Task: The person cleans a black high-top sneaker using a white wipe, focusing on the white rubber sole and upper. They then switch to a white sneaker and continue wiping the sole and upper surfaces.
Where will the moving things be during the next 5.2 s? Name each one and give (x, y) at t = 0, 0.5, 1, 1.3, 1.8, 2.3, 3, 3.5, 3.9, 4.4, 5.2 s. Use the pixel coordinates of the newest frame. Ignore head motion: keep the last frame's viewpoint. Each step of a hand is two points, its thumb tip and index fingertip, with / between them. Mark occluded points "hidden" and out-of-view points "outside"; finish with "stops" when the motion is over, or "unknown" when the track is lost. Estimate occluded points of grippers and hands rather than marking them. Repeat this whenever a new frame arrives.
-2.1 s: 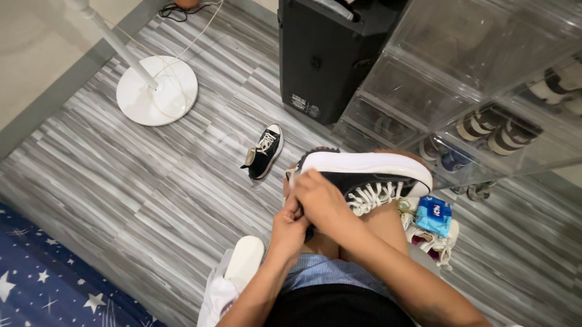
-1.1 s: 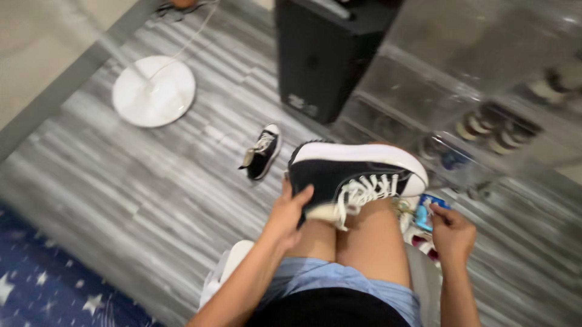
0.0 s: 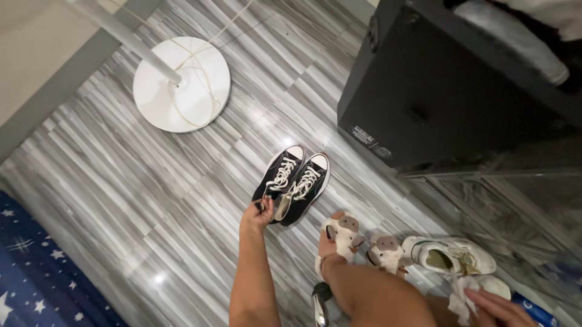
black high-top sneaker: (277, 177) (291, 180) (275, 192) (290, 183) (276, 185) outside outside outside outside outside outside
white wipe: (464, 298) (487, 295) outside outside (494, 317) outside outside outside outside outside outside
left hand: (266, 194)/(268, 191) (273, 191)/(256, 192) (347, 248)/(338, 238) (291, 204)/(272, 192) (256, 188)/(255, 183) outside outside outside outside outside outside
right hand: (470, 303)/(462, 284) (501, 312)/(500, 287) outside/(526, 321) outside outside/(503, 307) outside outside outside outside outside outside

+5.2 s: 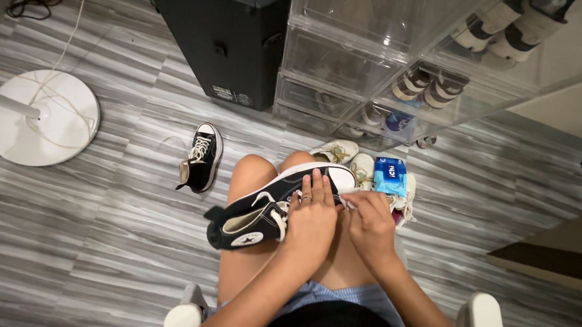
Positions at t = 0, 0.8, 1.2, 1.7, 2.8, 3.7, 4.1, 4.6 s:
black high-top sneaker: (273, 207) (275, 208) (275, 207) (274, 207) (277, 203) (275, 202) (263, 205) (231, 186)
white wipe: (346, 199) (360, 180) (356, 188) (353, 193) (355, 187) (373, 182) (350, 219) (347, 202)
left hand: (337, 205)/(322, 177) (340, 204)/(324, 177) (340, 203)/(324, 176) (338, 203)/(324, 175) (342, 201)/(325, 173) (341, 204)/(325, 175) (331, 223)/(329, 181) (183, 184)/(170, 188)
right hand: (355, 206)/(347, 196) (363, 180)/(360, 173) (356, 192)/(353, 181) (356, 191)/(351, 179) (363, 191)/(355, 184) (370, 183)/(369, 173) (353, 220)/(351, 213) (349, 198)/(348, 190)

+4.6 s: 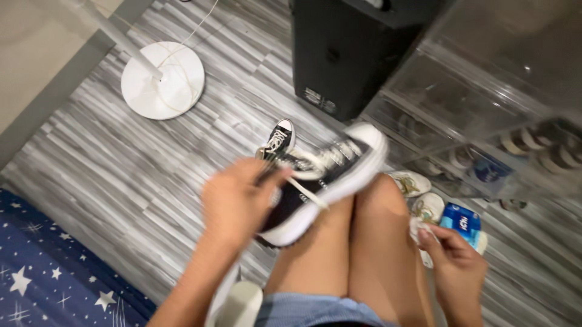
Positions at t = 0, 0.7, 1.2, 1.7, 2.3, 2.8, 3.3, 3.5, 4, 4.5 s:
black high-top sneaker: (314, 186) (236, 119) (244, 116) (254, 115) (270, 105) (301, 153) stops
black high-top sneaker: (278, 141) (278, 141) (278, 141) (278, 141) (284, 121) (322, 153) stops
white wipe: (421, 238) (418, 227) (417, 221) (392, 199) hidden hidden hidden hidden (413, 295) hidden
white sneaker with green stripe: (407, 183) (407, 183) (407, 183) (407, 183) (407, 183) (403, 184) (416, 193) (433, 185) (449, 229) (435, 235)
left hand: (287, 173)/(273, 173) (237, 163)/(232, 162) (242, 168)/(243, 167) (262, 167)/(255, 171) (257, 150)/(252, 152) (313, 169)/(312, 162) (352, 178)/(353, 168) (406, 222)/(377, 178) (377, 259)/(375, 199) (371, 253)/(370, 203)
right hand: (425, 234)/(425, 226) (435, 227)/(438, 229) (422, 220)/(422, 222) (397, 199)/(399, 200) (370, 224)/(376, 224) (360, 200)/(375, 193) (401, 214)/(404, 206) (401, 237)/(407, 225) (426, 291)/(421, 272) (431, 228)/(429, 207)

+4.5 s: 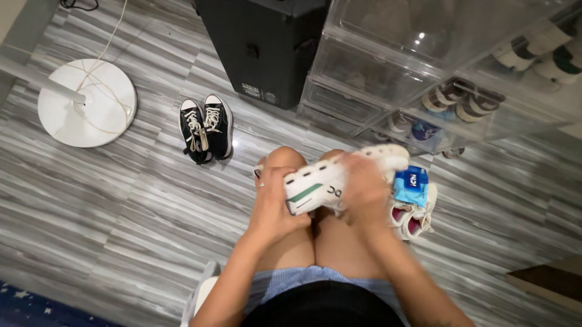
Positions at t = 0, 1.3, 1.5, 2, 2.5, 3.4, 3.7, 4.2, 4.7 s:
white wipe: hidden (323, 164) (338, 161) (299, 179) (313, 174) (399, 147) (406, 153) (381, 177) (381, 168)
white sneaker with green stripe: (341, 180) (355, 180) (352, 184) (354, 183) (357, 182) (345, 180) (349, 178) (313, 173) (311, 170)
left hand: (303, 214)/(290, 169) (308, 213)/(297, 172) (308, 216)/(296, 173) (309, 206)/(298, 168) (313, 212)/(299, 172) (313, 213)/(298, 170) (319, 199)/(325, 160) (267, 181)/(274, 153) (307, 176)/(296, 167)
right hand: (347, 176)/(340, 158) (324, 191)/(321, 179) (344, 186)/(340, 171) (301, 209)/(299, 188) (331, 189)/(323, 174) (415, 157)/(405, 149) (416, 158)/(413, 149) (383, 194)/(380, 182) (384, 183)/(383, 170)

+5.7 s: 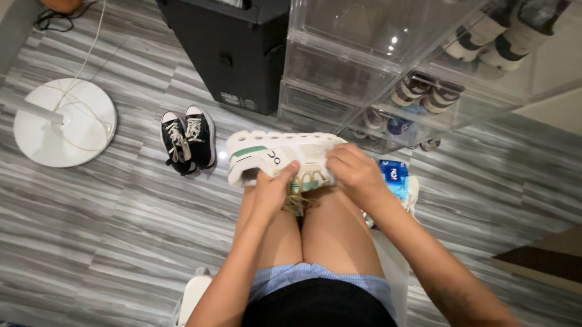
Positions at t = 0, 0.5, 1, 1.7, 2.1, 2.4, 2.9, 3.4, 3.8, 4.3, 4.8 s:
white wipe: (329, 153) (314, 153) (338, 154) (372, 154) (356, 185) (362, 163) (302, 168) (309, 164) (336, 165) (366, 165) (366, 161)
white sneaker with green stripe: (291, 161) (291, 157) (298, 162) (296, 168) (287, 174) (298, 181) (302, 182) (298, 182) (304, 183) (304, 181) (302, 163)
left hand: (296, 164)/(294, 155) (294, 162)/(296, 155) (298, 162)/(300, 156) (297, 173)/(295, 163) (289, 174)/(290, 165) (300, 186)/(296, 171) (311, 194)/(311, 179) (311, 192)/(312, 181) (303, 191)/(301, 175) (309, 183)/(309, 172) (315, 158)/(289, 135)
right hand: (341, 170)/(332, 162) (328, 172)/(321, 166) (335, 175)/(329, 172) (374, 162)/(373, 148) (372, 197)/(353, 181) (363, 170)/(364, 157) (311, 182)/(296, 167) (324, 182)/(305, 165) (282, 179)/(265, 163) (373, 171)/(365, 156) (363, 165)/(364, 154)

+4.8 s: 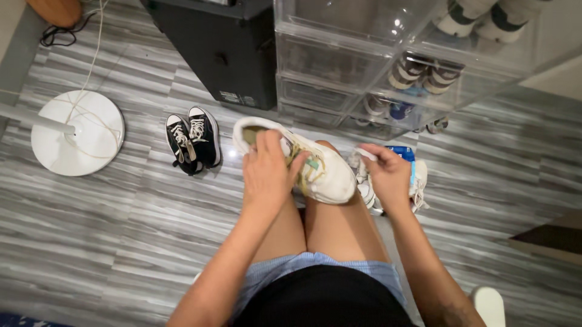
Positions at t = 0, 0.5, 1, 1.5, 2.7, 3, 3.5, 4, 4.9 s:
white wipe: (366, 154) (357, 161) (357, 166) (361, 167) (319, 176) (329, 158) (284, 190) (347, 136) (364, 156)
white sneaker with green stripe: (298, 162) (298, 154) (295, 159) (297, 162) (292, 178) (290, 175) (292, 167) (296, 177) (305, 181)
left hand: (311, 156)/(283, 135) (309, 189)/(317, 142) (315, 191)/(302, 149) (312, 194)/(314, 144) (318, 162)/(291, 166) (316, 157)/(288, 164) (315, 152)/(287, 159) (324, 169)/(291, 163) (336, 190)/(303, 161)
right hand: (364, 159)/(363, 147) (359, 168)/(355, 155) (361, 176)/(353, 162) (361, 169)/(361, 158) (326, 182)/(317, 170) (331, 168)/(322, 158) (297, 196)/(289, 187) (357, 140)/(350, 125) (363, 160)/(361, 149)

